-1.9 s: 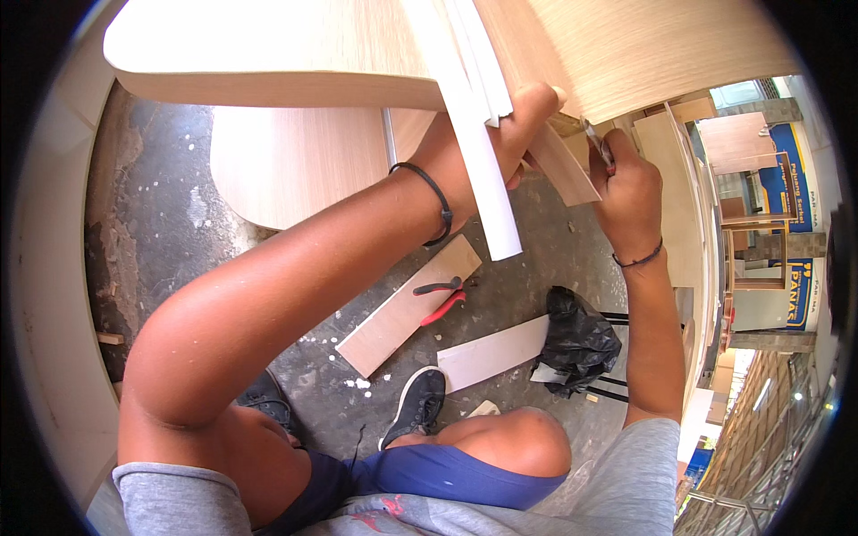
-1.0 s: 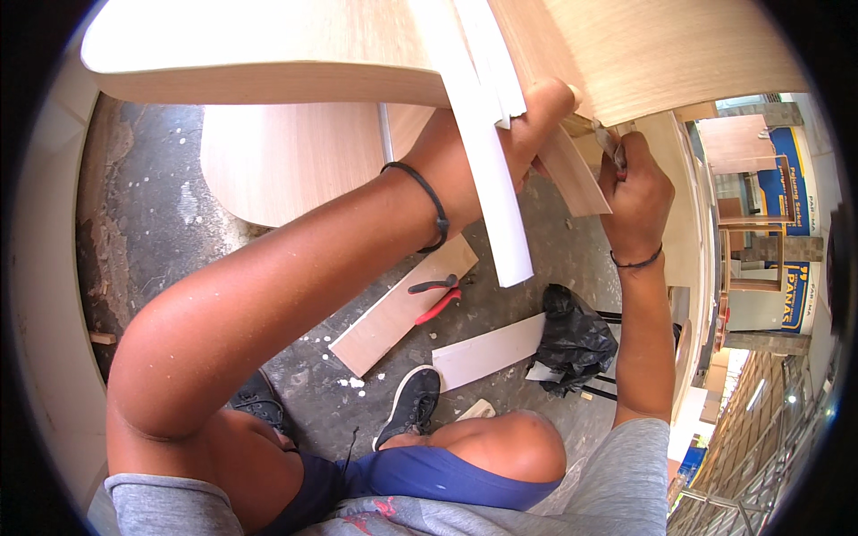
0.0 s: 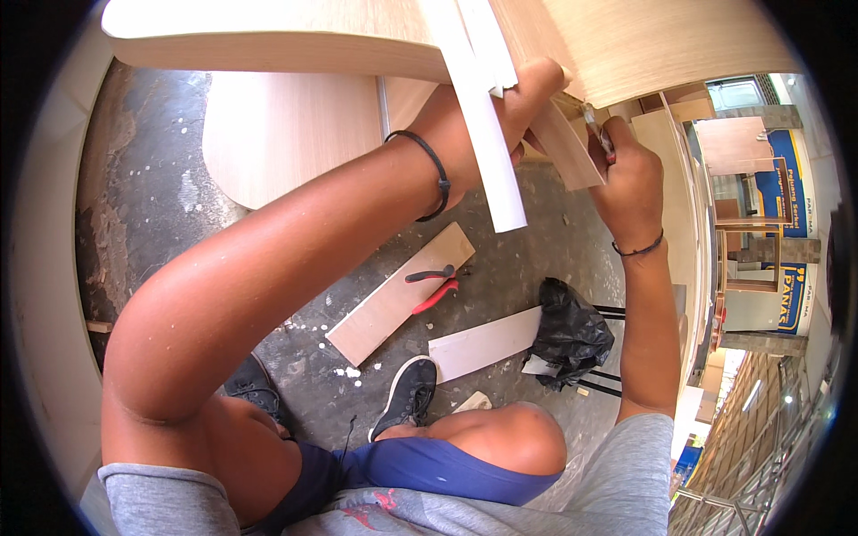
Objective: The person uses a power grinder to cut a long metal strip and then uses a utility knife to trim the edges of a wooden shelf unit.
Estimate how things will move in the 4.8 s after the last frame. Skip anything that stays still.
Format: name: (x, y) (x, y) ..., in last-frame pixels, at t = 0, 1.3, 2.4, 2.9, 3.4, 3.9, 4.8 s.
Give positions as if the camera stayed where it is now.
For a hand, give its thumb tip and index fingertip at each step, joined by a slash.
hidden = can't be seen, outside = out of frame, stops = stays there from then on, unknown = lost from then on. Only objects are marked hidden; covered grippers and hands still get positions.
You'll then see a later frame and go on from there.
utility knife: (599, 134) (600, 132) (599, 139) (590, 144) (582, 125) (583, 139) (572, 126)
wood-grain edge banding strip: (564, 149) (559, 148) (558, 154) (542, 149) (534, 143) stops
left hand: (566, 80)/(542, 128) (563, 79)/(539, 127) (557, 71)/(543, 121) (537, 73)/(509, 130) (526, 67)/(508, 119) (525, 69)/(506, 120) (535, 64)/(518, 115)
right hand: (587, 138)/(599, 143) (588, 132)/(600, 136) (579, 138)/(592, 151) (588, 148)/(597, 153) (573, 132)/(580, 141) (583, 149)/(589, 151) (575, 136)/(579, 136)

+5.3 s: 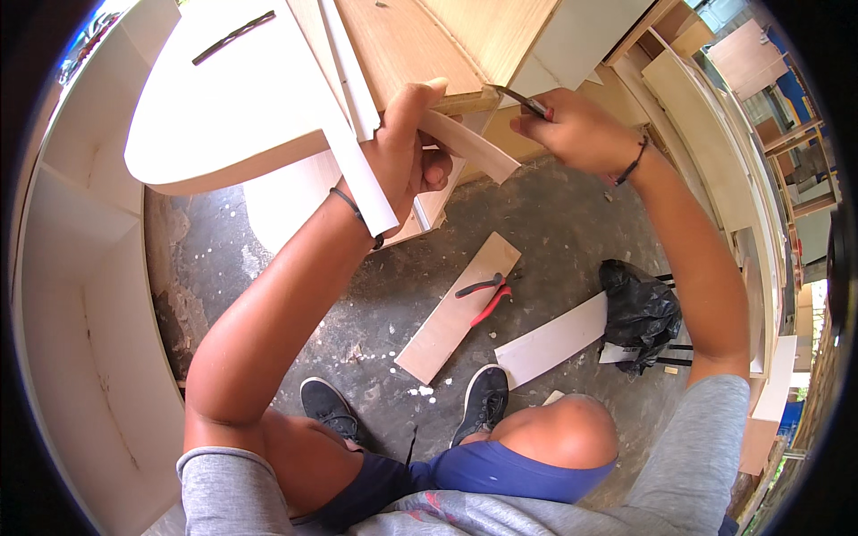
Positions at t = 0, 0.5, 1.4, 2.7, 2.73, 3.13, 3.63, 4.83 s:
utility knife: (530, 105) (541, 115) (535, 113) (561, 109) (563, 109) (560, 131) (560, 106) (541, 118)
wood-grain edge banding strip: (471, 145) (475, 150) (470, 148) (490, 152) (492, 153) (489, 145) (489, 153) (437, 151)
left hand: (432, 81)/(456, 125) (440, 84)/(461, 128) (434, 82)/(457, 128) (453, 84)/(467, 143) (455, 85)/(468, 143) (453, 85)/(464, 135) (452, 82)/(475, 135) (407, 82)/(435, 126)
right hand: (521, 120)/(541, 129) (539, 121)/(552, 124) (535, 119)/(548, 122) (539, 105)/(564, 112) (539, 103)/(565, 112) (540, 151)/(568, 169) (536, 110)/(563, 115) (553, 132)/(558, 117)

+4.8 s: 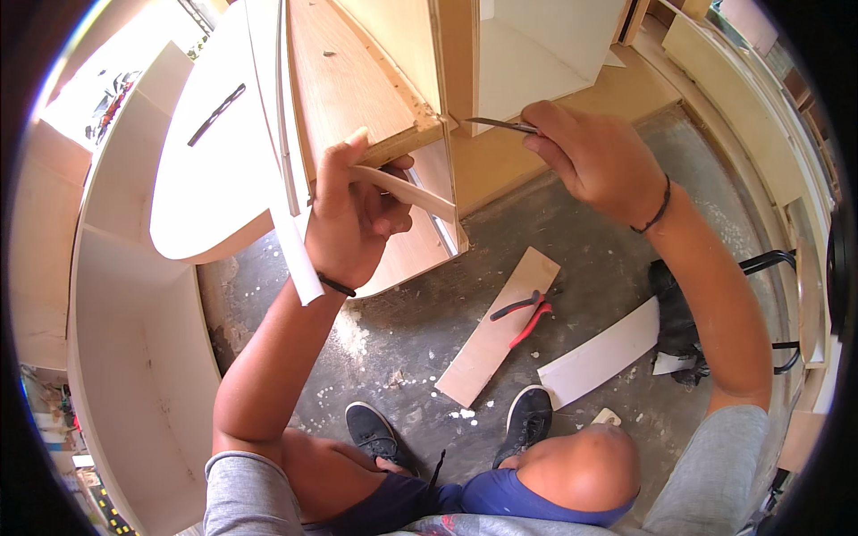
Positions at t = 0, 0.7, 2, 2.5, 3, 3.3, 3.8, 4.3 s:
utility knife: (516, 127) (486, 112) (519, 135) (523, 121) (537, 140) (559, 189) (497, 274) (489, 301)
wood-grain edge banding strip: (405, 192) (394, 203) (431, 183) (429, 179) (414, 155) (360, 157) (335, 171) (327, 189)
left hand: (353, 132)/(402, 165) (341, 139)/(405, 168) (372, 128)/(422, 164) (371, 130)/(419, 164) (362, 126)/(412, 146) (408, 133)/(402, 140) (378, 138)/(372, 145) (376, 155)/(369, 164)
right hand: (533, 140)/(536, 122) (497, 125)/(504, 106) (531, 155)/(545, 151) (537, 132)/(531, 119) (557, 159)/(556, 150) (566, 200)/(574, 198) (507, 284)/(508, 279) (495, 306)/(493, 298)

